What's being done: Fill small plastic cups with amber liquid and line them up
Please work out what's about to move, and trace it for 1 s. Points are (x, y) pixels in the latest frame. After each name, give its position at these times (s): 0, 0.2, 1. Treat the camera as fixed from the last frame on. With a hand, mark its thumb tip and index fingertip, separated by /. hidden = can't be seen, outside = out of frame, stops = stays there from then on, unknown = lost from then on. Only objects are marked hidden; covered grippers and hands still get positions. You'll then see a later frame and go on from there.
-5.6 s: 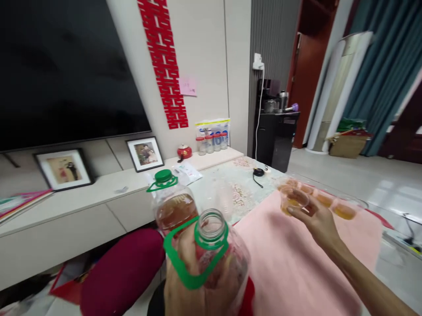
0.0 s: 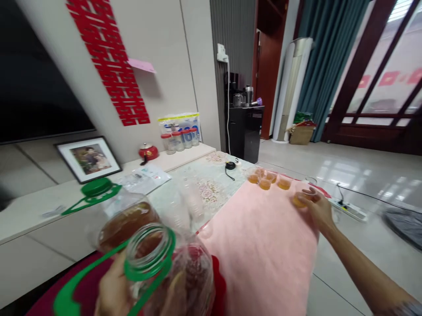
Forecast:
open clear plastic jug with green handle: hidden (171, 285) (157, 302)
small clear plastic cup: (302, 197) (290, 204) (179, 195)
right hand: (296, 194)/(304, 186) (285, 204)/(291, 190) (182, 211)/(169, 167)

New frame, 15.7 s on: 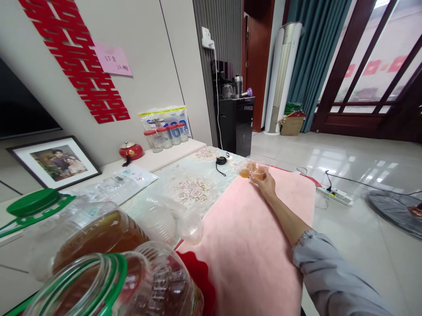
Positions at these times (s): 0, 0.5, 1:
small clear plastic cup: (258, 176) (257, 179) (237, 180)
right hand: (255, 174)/(257, 172) (255, 173)/(257, 170) (231, 189)/(233, 172)

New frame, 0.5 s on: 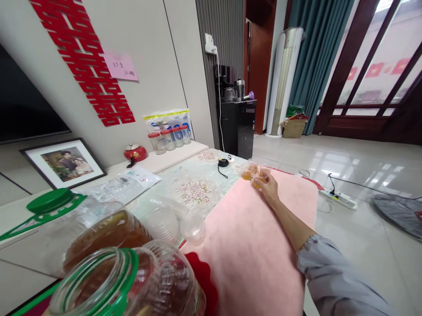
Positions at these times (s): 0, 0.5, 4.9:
open clear plastic jug with green handle: hidden outside (150, 307)
small clear plastic cup: (258, 181) (239, 182) hidden
right hand: (257, 175)/(259, 173) (233, 191)/(235, 174) (190, 227)/(197, 194)

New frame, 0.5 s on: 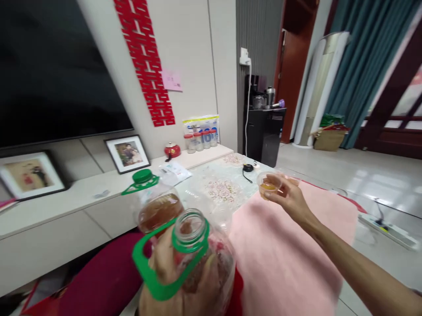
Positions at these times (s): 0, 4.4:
left hand: (205, 254)/(180, 232) (196, 251)/(179, 238)
right hand: (263, 192)/(265, 178) (222, 216)/(227, 190)

